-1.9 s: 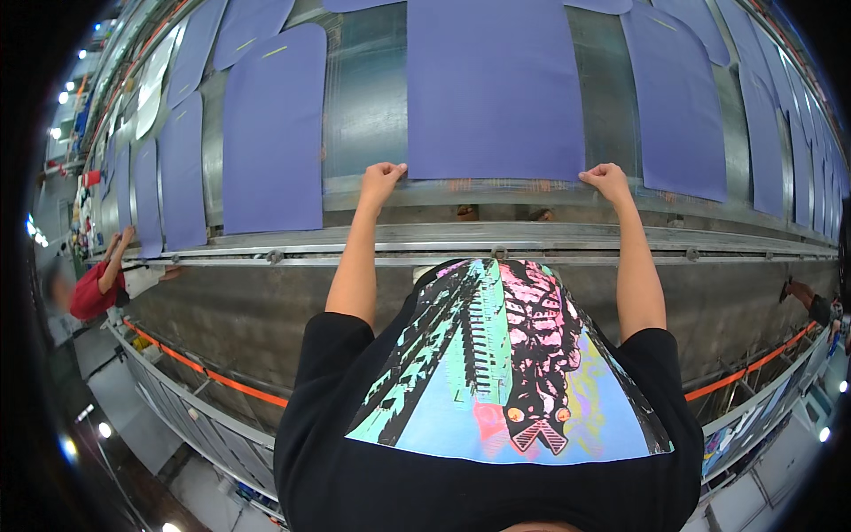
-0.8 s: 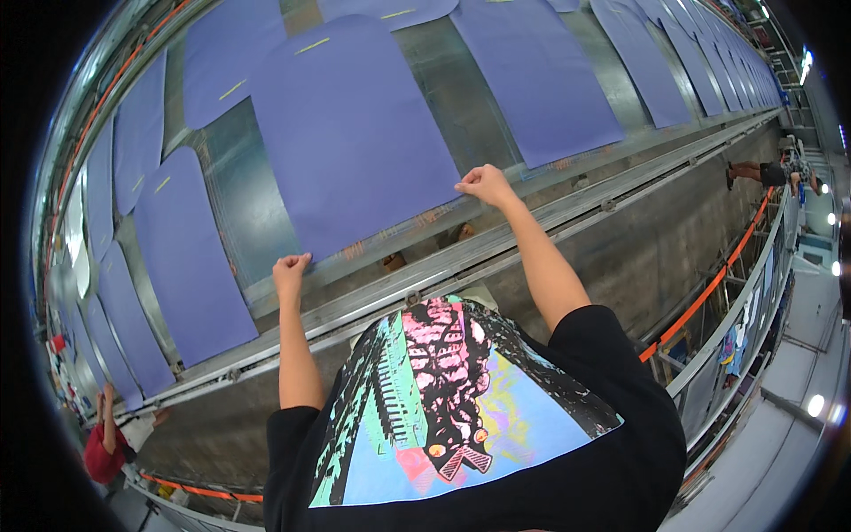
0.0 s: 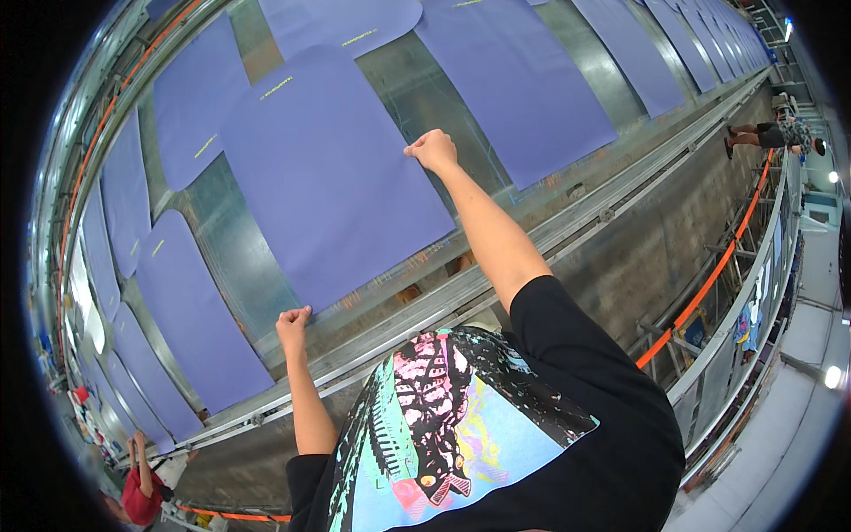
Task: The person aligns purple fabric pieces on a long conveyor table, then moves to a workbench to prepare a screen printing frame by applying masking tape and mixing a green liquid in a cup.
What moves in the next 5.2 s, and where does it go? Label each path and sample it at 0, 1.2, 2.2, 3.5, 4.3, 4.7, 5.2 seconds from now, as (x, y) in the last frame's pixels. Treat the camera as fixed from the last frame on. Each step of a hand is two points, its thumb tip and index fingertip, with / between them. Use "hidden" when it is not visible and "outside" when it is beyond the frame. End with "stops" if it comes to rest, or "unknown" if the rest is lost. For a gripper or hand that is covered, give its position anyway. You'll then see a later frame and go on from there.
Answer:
left hand: (308, 308)/(304, 315) (318, 298)/(313, 305) (312, 301)/(308, 306) (315, 303)/(309, 307) (318, 229)/(288, 214) (293, 205)/(264, 195) (321, 226)/(297, 210)
right hand: (406, 152)/(415, 153) (459, 218)/(469, 215) (447, 224)/(457, 220) (456, 218)/(470, 214) (346, 195)/(338, 164) (349, 133)/(346, 105) (365, 299)/(351, 272)

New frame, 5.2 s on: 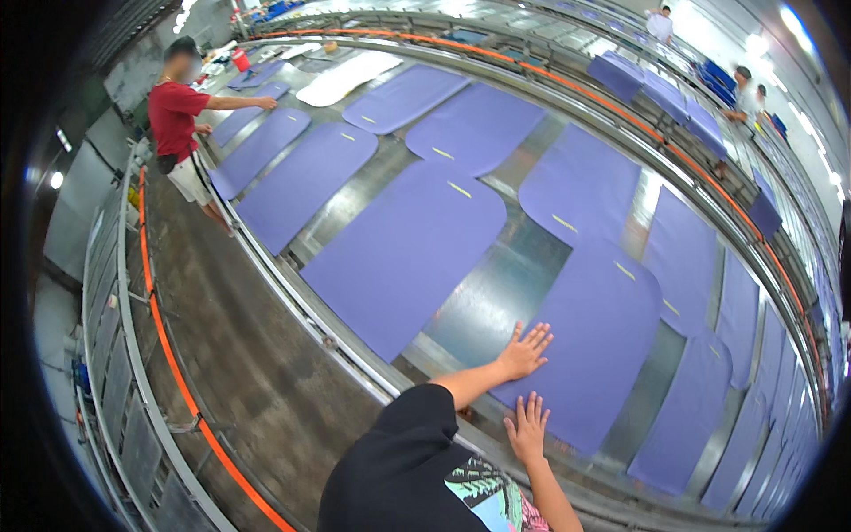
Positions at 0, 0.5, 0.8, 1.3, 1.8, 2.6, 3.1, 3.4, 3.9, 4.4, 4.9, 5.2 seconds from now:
purple fabric piece: (406, 253) (406, 253) (406, 253) (406, 253) (414, 253) (324, 248) (472, 138) (475, 195) (449, 240) (438, 247) stops
left hand: (546, 360)/(551, 335) (505, 414)/(513, 386) (459, 428)/(468, 402) (358, 306)/(355, 291) (326, 267)/(321, 276) (256, 160)/(270, 162) (336, 118)/(351, 117) (375, 194)/(379, 200) (358, 248)/(358, 247) (350, 252)/(348, 250) stops
right hand: (508, 421)/(523, 400) (510, 458)/(518, 446) (514, 454)/(519, 445) (517, 447)/(526, 442) (404, 347)/(406, 363) (376, 237)/(384, 251) (539, 175)/(539, 166) (505, 273)/(507, 273) (453, 330)/(459, 337) (440, 335)/(449, 344) stops

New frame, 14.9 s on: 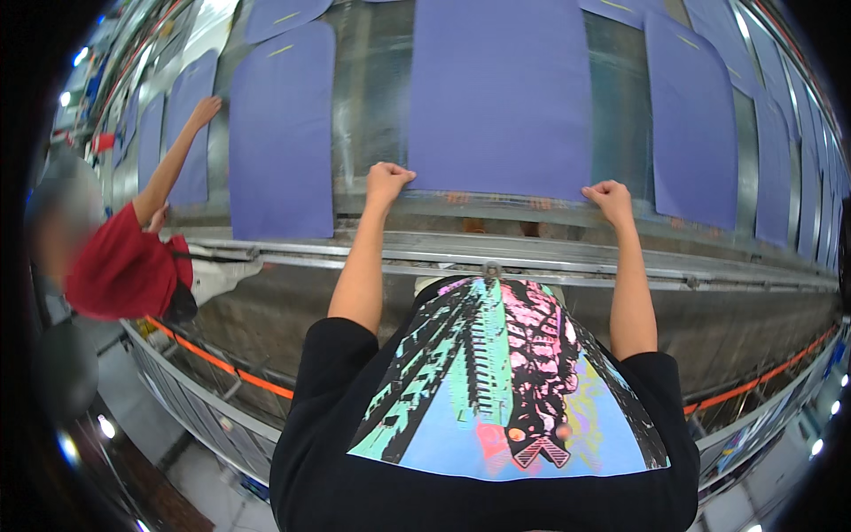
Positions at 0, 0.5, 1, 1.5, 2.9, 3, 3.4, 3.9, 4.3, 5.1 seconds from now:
purple fabric piece: (500, 90) (502, 94) (503, 109) (502, 110) (506, 76) (506, 76) (506, 76) (506, 76) (506, 76) hidden
left hand: (413, 174)/(405, 175) (420, 174)/(411, 177) (417, 172)/(406, 176) (412, 170)/(403, 175) (487, 109)/(473, 80) (481, 154)/(468, 123) (461, 233)/(450, 206) (394, 352)/(392, 348) (362, 373)/(364, 369) (252, 367)/(256, 366)
right hand: (584, 191)/(595, 195) (589, 193)/(600, 197) (590, 187)/(596, 194) (588, 186)/(594, 193) (519, 118)/(532, 89) (507, 166)/(518, 133) (524, 253)/(529, 230) (515, 293)/(530, 271) (450, 321)/(451, 306) (297, 296)/(301, 291)

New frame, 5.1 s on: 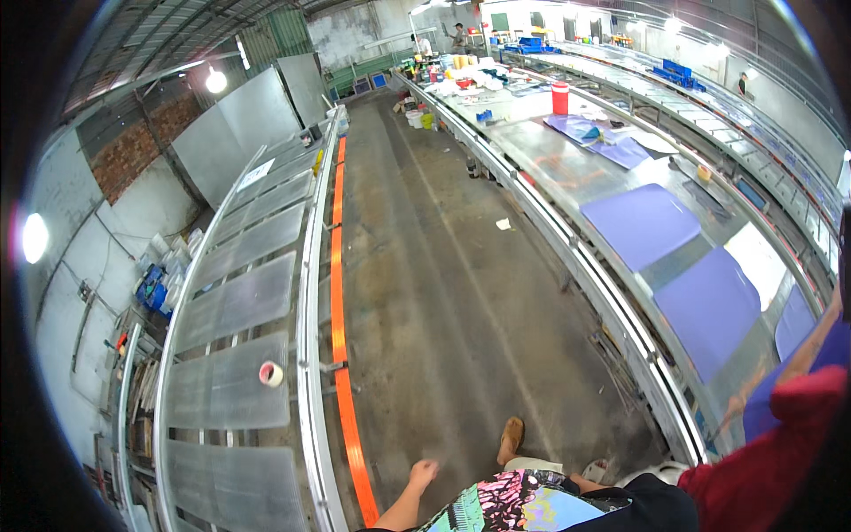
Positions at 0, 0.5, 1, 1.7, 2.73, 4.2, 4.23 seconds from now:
left hand: (430, 473)/(430, 475) (402, 415)/(405, 421) (343, 279)/(342, 280) (353, 221)/(355, 228) (345, 158)/(344, 161) (346, 128)/(347, 130) (345, 129)/(346, 130)
right hand: (560, 492)/(560, 489) (454, 302)/(455, 306) (447, 294)/(451, 301) (394, 170)/(395, 173) (392, 152)/(395, 155) (368, 110)/(369, 112) (366, 109)/(367, 111)

